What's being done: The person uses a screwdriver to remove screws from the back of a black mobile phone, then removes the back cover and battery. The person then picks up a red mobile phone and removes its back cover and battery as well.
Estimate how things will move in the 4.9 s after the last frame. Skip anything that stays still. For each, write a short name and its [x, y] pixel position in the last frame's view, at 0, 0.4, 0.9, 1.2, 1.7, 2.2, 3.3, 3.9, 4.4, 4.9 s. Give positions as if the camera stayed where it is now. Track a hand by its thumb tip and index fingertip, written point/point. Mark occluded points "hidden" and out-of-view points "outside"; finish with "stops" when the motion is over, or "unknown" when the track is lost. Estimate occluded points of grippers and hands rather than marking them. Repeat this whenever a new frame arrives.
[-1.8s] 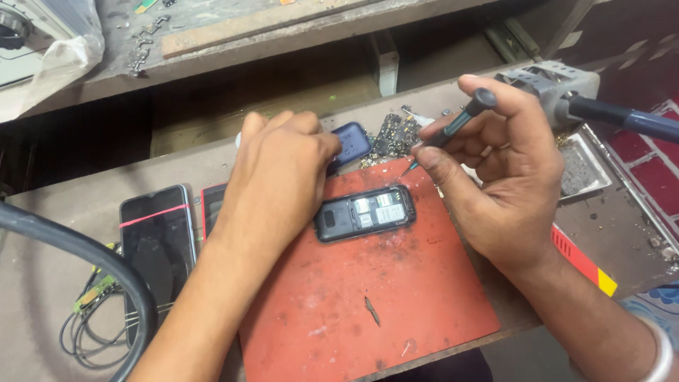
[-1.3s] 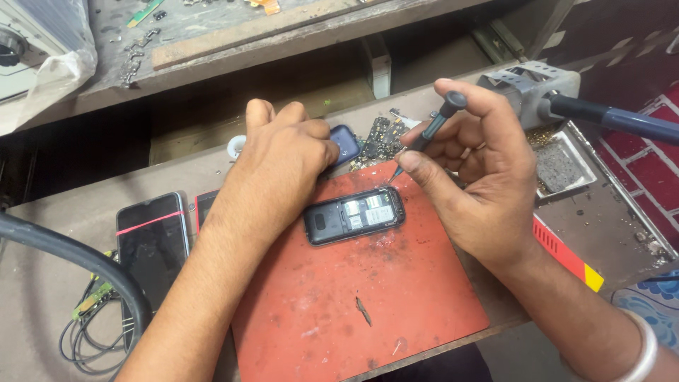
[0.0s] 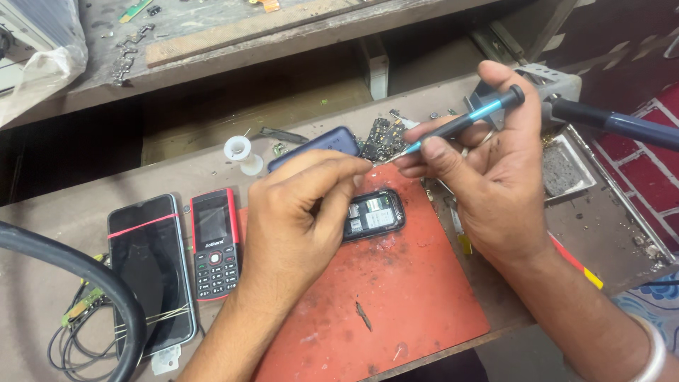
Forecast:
black and blue precision screwdriver: [452, 127] [446, 135] [449, 139] [448, 139] [447, 141] [447, 141] [454, 133] [454, 137] [451, 143] [453, 144]
left hand: [350, 174]/[362, 165] [376, 189]/[368, 186] [381, 190]/[349, 190] [380, 190]/[352, 185] [380, 190]/[352, 184] [383, 208]/[350, 141] [346, 217]/[343, 212] [368, 197]/[359, 185] [368, 190]/[330, 171] [371, 189]/[329, 167]
right hand: [435, 141]/[483, 69] [425, 156]/[472, 70] [425, 161]/[491, 64] [425, 162]/[478, 79] [423, 161]/[474, 80] [420, 162]/[482, 80] [425, 153]/[490, 76] [432, 153]/[484, 75] [428, 159]/[478, 93] [427, 157]/[481, 99]

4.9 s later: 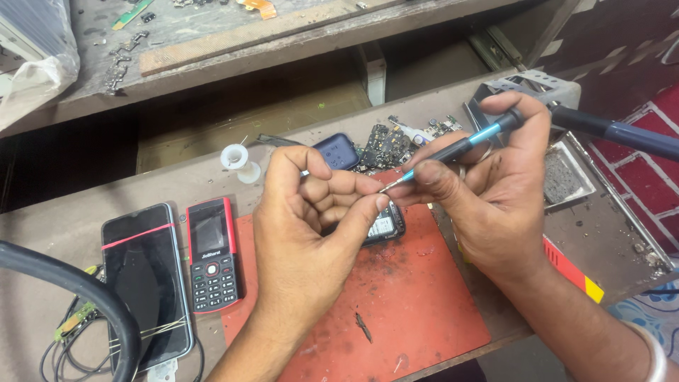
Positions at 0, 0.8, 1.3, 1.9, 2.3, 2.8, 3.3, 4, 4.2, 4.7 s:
black and blue precision screwdriver: [454, 151] [447, 148] [448, 146] [440, 159] [428, 173] [444, 151] [416, 174] [394, 204] stops
black mobile phone with open back: [373, 225] [373, 225] [373, 225] [373, 225] [373, 225] [373, 225] [360, 228] stops
left hand: [372, 196]/[330, 174] [381, 191]/[359, 143] [364, 193]/[359, 159] [363, 189]/[351, 157] [378, 198]/[366, 169] [384, 214]/[370, 176] [352, 254]/[342, 198] [366, 238]/[365, 189] stops
right hand: [428, 163]/[482, 106] [439, 151]/[469, 106] [439, 150]/[468, 103] [438, 166]/[433, 113] [401, 199]/[391, 193] [419, 176]/[413, 175] [398, 186]/[398, 184] [400, 209]/[382, 195] [397, 213]/[380, 199] [396, 213]/[378, 198]

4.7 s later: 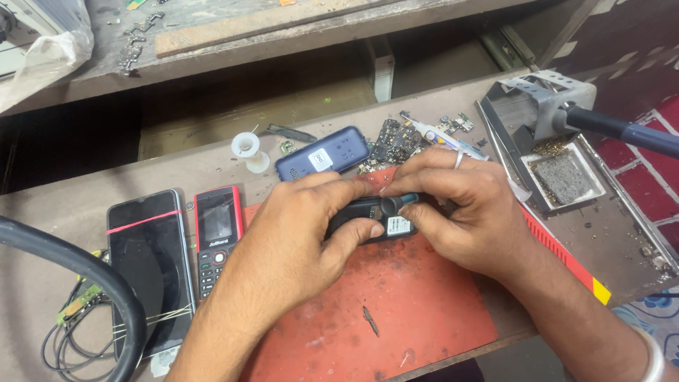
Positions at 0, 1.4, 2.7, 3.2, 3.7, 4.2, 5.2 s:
black and blue precision screwdriver: [403, 202] [426, 152] [423, 172] [423, 169] [424, 172] [427, 181] [401, 160]
left hand: [379, 231]/[376, 186] [369, 218]/[374, 187] [369, 220]/[372, 192] [366, 220]/[372, 192] [368, 222]/[373, 193] [371, 223]/[372, 194] [360, 231]/[366, 193]
right hand: [406, 207]/[390, 191] [407, 180]/[452, 94] [400, 199]/[443, 137] [401, 193]/[446, 128] [399, 196]/[443, 132] [398, 203]/[445, 148] [405, 163]/[413, 119]

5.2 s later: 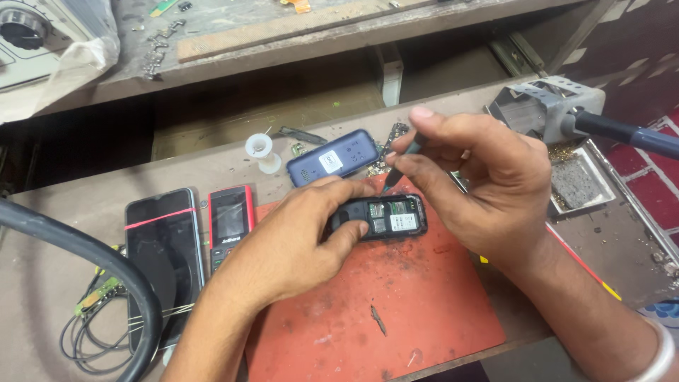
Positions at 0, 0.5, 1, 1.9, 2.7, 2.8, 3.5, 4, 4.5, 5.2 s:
black and blue precision screwdriver: [405, 160] [401, 165] [394, 161] [395, 168] [391, 166] [392, 170] [394, 167] [385, 172] [395, 169] [447, 125]
left hand: [364, 231]/[370, 193] [380, 245]/[378, 185] [374, 253]/[375, 181] [357, 250]/[353, 198] [357, 247]/[356, 194] [358, 249]/[356, 199] [357, 250]/[355, 201] [361, 249]/[359, 201] [358, 248]/[358, 196] [327, 164]/[336, 153]
right hand: [410, 164]/[418, 121] [410, 169]/[412, 124] [386, 163]/[390, 124] [389, 168]/[398, 132] [407, 162]/[405, 125] [395, 155]/[401, 120] [393, 160]/[403, 123] [393, 175]/[397, 134] [386, 166]/[404, 131] [421, 148]/[487, 55]

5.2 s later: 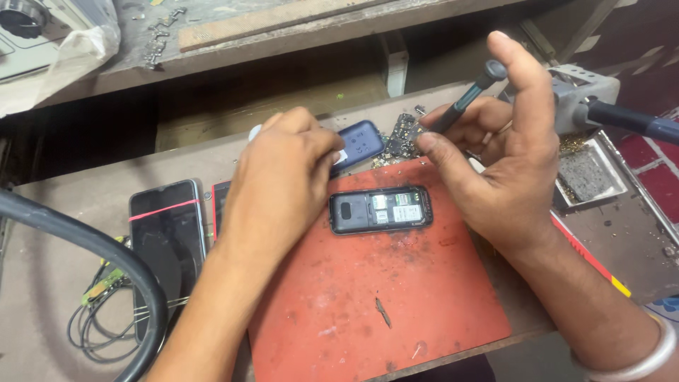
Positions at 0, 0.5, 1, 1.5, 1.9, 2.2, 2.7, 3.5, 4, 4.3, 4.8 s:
black and blue precision screwdriver: [454, 112] [446, 113] [446, 111] [449, 108] [445, 111] [448, 110] [444, 114] [436, 122] [441, 122] stops
left hand: [330, 154]/[339, 143] [334, 158]/[338, 161] [334, 163]/[341, 158] [329, 171]/[343, 162] [332, 167]/[341, 169] [326, 165]/[343, 158] [331, 176]/[344, 170] [349, 173]/[357, 173] [354, 170]/[357, 165] [351, 161]/[343, 155] [345, 152]/[340, 147]
right hand: [427, 137]/[498, 38] [424, 137]/[499, 32] [422, 135]/[496, 32] [422, 131]/[502, 33] [422, 135]/[495, 43] [422, 134]/[497, 43] [418, 143]/[479, 55] [415, 143]/[455, 66] [417, 143]/[464, 60] [422, 138]/[469, 60] [422, 139]/[470, 65]

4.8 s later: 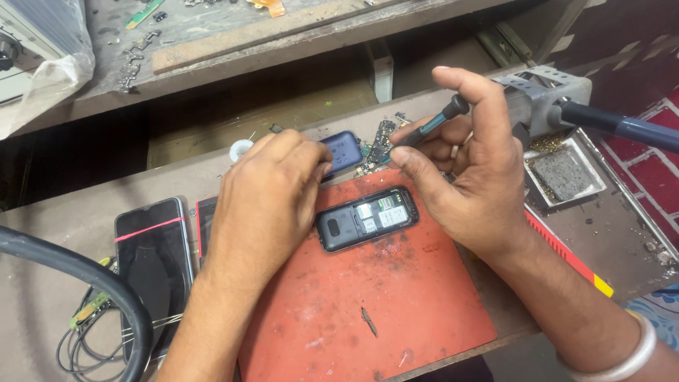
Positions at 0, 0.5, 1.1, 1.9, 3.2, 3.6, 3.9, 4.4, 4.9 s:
black and blue precision screwdriver: [420, 133] [433, 130] [435, 130] [431, 131] [446, 120] [460, 110] [459, 109] [445, 118] [435, 123]
black mobile phone with open back: [367, 219] [367, 219] [367, 219] [367, 219] [360, 210] [312, 177] [341, 195] [346, 210] [345, 213]
left hand: [326, 167]/[321, 162] [353, 182]/[346, 178] [364, 177]/[349, 172] [369, 179]/[351, 155] [337, 239]/[330, 204] [300, 159]/[304, 155] [360, 189]/[347, 156] [375, 230]/[363, 180] [370, 229]/[366, 179]
right hand: [400, 151]/[440, 79] [416, 141]/[456, 67] [415, 153]/[465, 73] [412, 152]/[461, 76] [429, 136]/[479, 62] [451, 118]/[492, 61] [446, 118]/[489, 61] [424, 139]/[485, 52] [413, 148]/[481, 62]

